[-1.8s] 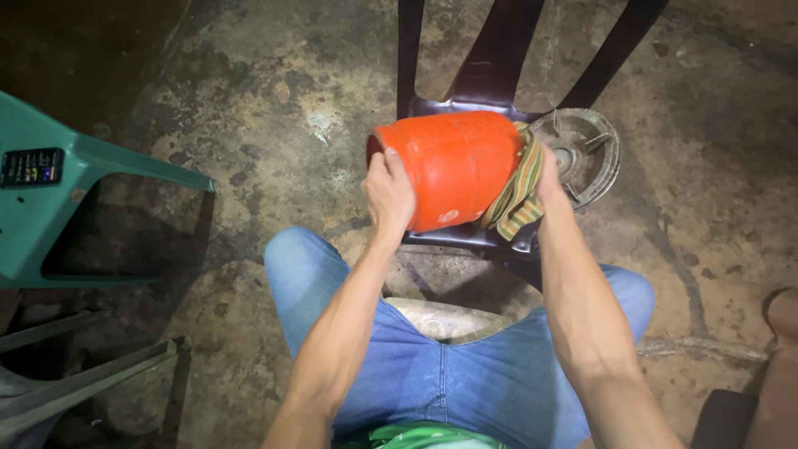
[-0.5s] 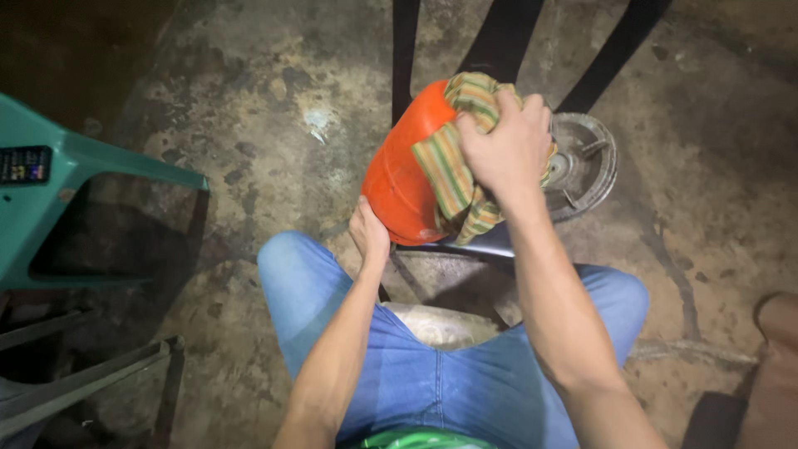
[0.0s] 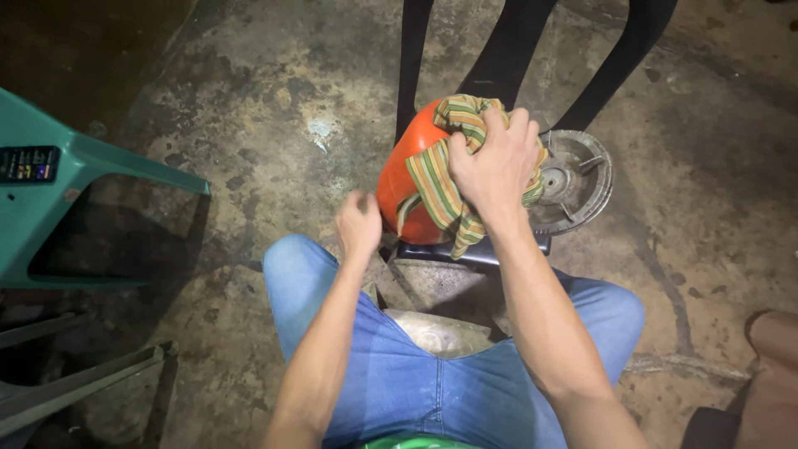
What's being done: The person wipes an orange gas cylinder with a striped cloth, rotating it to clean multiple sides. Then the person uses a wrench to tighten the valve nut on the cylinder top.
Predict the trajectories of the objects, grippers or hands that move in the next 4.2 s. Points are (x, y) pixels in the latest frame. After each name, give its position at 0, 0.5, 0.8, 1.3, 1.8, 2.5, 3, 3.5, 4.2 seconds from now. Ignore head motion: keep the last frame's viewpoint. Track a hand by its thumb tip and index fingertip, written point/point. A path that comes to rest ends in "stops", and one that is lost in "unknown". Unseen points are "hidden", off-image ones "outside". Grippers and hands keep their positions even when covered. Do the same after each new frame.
orange gas cylinder: (430, 172) (433, 169) (446, 171) (449, 171) (442, 172) (452, 172) (458, 172) stops
green and yellow striped cloth: (459, 168) (509, 146) (536, 137) (529, 172) (522, 205) stops
white and dark blue toothbrush: hidden hidden hidden hidden (471, 126) (544, 166) (531, 165) (539, 161) (535, 156)
left hand: (372, 194)/(365, 190) (499, 134)/(471, 92) (490, 145)/(459, 126) (481, 166)/(459, 130) (476, 168)/(450, 119) (502, 178)/(469, 112) (496, 184)/(469, 114) stops
right hand: (458, 136)/(481, 118) (532, 100)/(513, 99) (562, 111)/(567, 101) (465, 146)/(468, 125) (485, 133)/(486, 127) (526, 168)/(532, 167) (510, 166)/(510, 157) (523, 169)/(518, 141) (522, 157)/(520, 148)

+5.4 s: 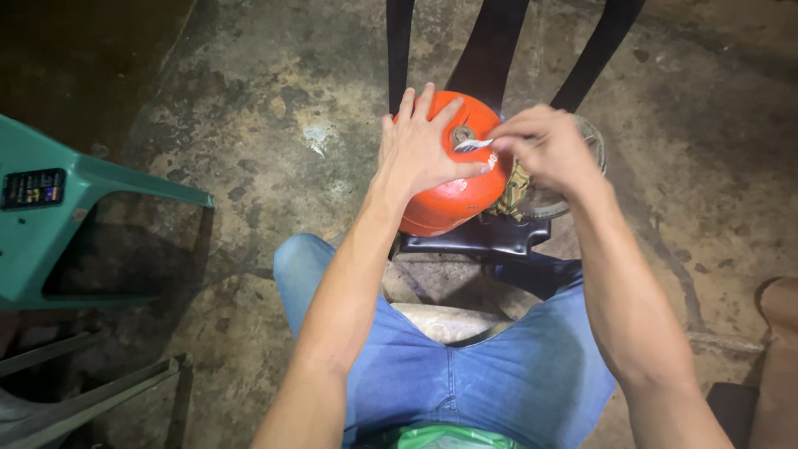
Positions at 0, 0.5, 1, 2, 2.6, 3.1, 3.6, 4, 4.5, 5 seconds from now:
white and dark blue toothbrush: (509, 141) (531, 120) (520, 146) (529, 131) (531, 109) (529, 120) (530, 106) (533, 112) (523, 115) (521, 125)
right hand: (499, 149)/(494, 139) (520, 128)/(511, 122) (512, 144)/(505, 134) (533, 152)/(502, 122) (535, 139)/(497, 120) (527, 114)/(507, 113) (528, 137)/(494, 119) (533, 142)/(501, 125) (522, 121)/(511, 110) (506, 115)/(503, 123)

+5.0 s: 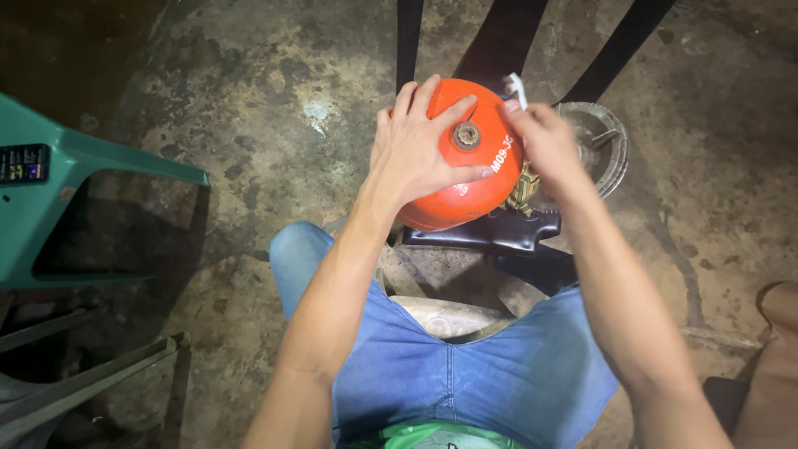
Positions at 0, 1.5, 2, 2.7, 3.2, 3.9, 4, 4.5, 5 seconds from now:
orange gas cylinder: (454, 155) (453, 157) (452, 157) (454, 155) (452, 155) (452, 154) (449, 156) (449, 168) (451, 138)
white and dark blue toothbrush: (527, 120) (535, 113) (558, 117) (523, 130) hidden hidden hidden hidden (550, 75)
left hand: (485, 179)/(468, 100) (479, 178)/(470, 124) (479, 168)/(471, 121) (469, 149)/(468, 134) (463, 150)/(466, 135) (377, 124)/(399, 117) (371, 137)/(399, 139) (361, 143)/(386, 121) (340, 111)/(400, 96)
right hand: (512, 108)/(509, 116) (526, 124)/(528, 110) (535, 121)/(533, 121) (515, 141)/(498, 145) (509, 150)/(493, 153) (493, 157)/(480, 168) (491, 158)/(477, 170) (493, 139)/(471, 140) (557, 98)/(523, 42)

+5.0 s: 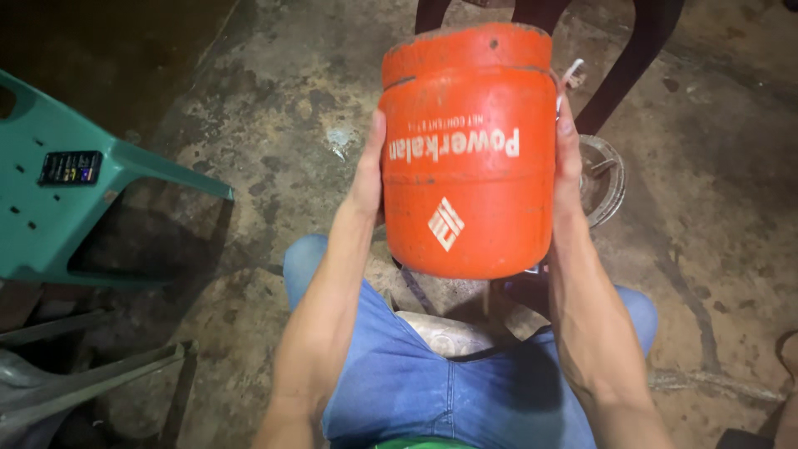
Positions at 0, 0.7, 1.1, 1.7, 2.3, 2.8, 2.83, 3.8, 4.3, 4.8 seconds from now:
orange gas cylinder: (468, 152) (475, 159) (464, 175) (466, 215) (464, 221) (469, 201) (469, 197) (465, 158) stops
white and dark blue toothbrush: (560, 100) (561, 100) (540, 118) hidden hidden hidden hidden hidden (554, 144) (538, 147)
left hand: (370, 122)/(423, 114) (384, 143)/(401, 92) (381, 157)/(399, 117) (398, 160)/(413, 163) (404, 154)/(413, 194) (428, 124)/(434, 130) (428, 123)/(437, 128) (459, 116)/(435, 92) stops
right hand: (565, 119)/(537, 71) (572, 136)/(536, 117) (555, 157)/(529, 137) (509, 154)/(479, 166) (501, 188)/(477, 196) (508, 164)/(487, 167) (509, 162)/(488, 164) (512, 151)/(498, 150) (549, 159)/(540, 138) (556, 167)/(529, 139)

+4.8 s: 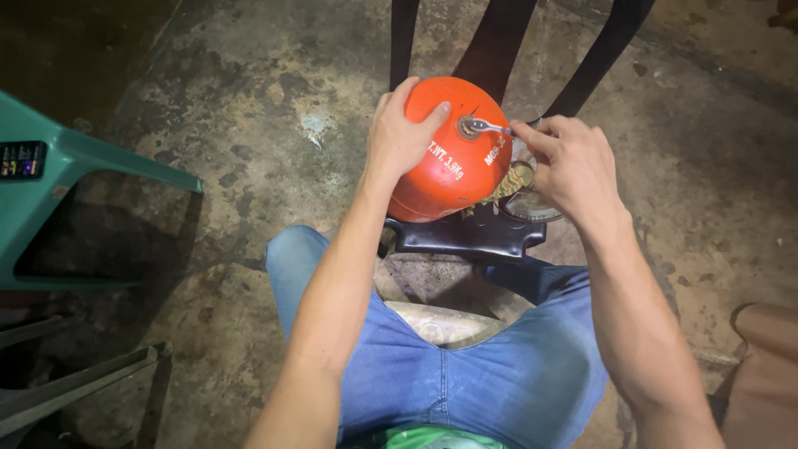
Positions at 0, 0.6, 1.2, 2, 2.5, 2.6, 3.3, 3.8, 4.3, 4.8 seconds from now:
white and dark blue toothbrush: (524, 135) (520, 144) (520, 129) (525, 142) (515, 124) (504, 122) (513, 115) (487, 118) (506, 92) (531, 137)
left hand: (444, 107)/(412, 78) (445, 110)/(412, 80) (443, 110)/(411, 79) (443, 112)/(411, 80) (441, 116)/(416, 83) (441, 117)/(416, 82) (436, 118)/(414, 84) stops
right hand: (542, 155)/(514, 127) (529, 147)/(521, 145) (533, 143)/(529, 124) (526, 143)/(521, 134) (513, 121)/(514, 120) (502, 123)/(504, 123) (509, 113)/(509, 112) (494, 114)/(490, 112) (502, 97)/(498, 92) (524, 137)/(522, 129)

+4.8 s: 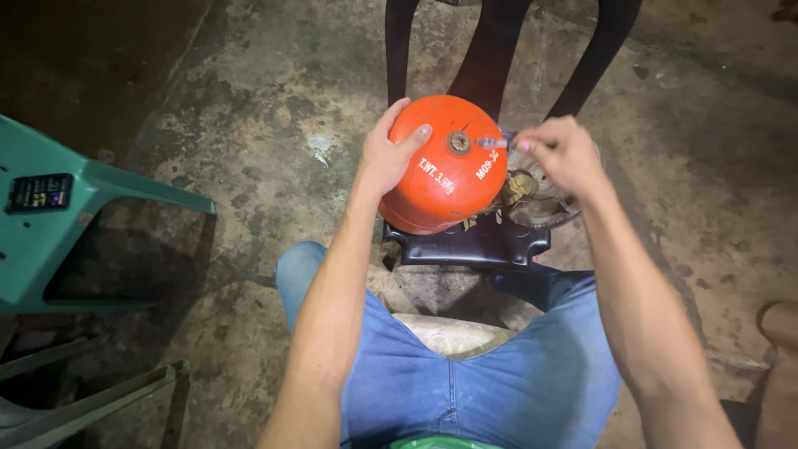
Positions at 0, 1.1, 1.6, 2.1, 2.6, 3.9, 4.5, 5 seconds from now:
white and dark blue toothbrush: (526, 145) (513, 178) (496, 193) (478, 199) (507, 127) (509, 123) (512, 126) hidden
right hand: (519, 145)/(517, 138) (512, 179)/(508, 172) (491, 203)/(487, 197) (479, 198)/(476, 192) (513, 122)/(502, 131) (501, 117)/(513, 122) (507, 119)/(515, 124) (494, 158)/(483, 155)

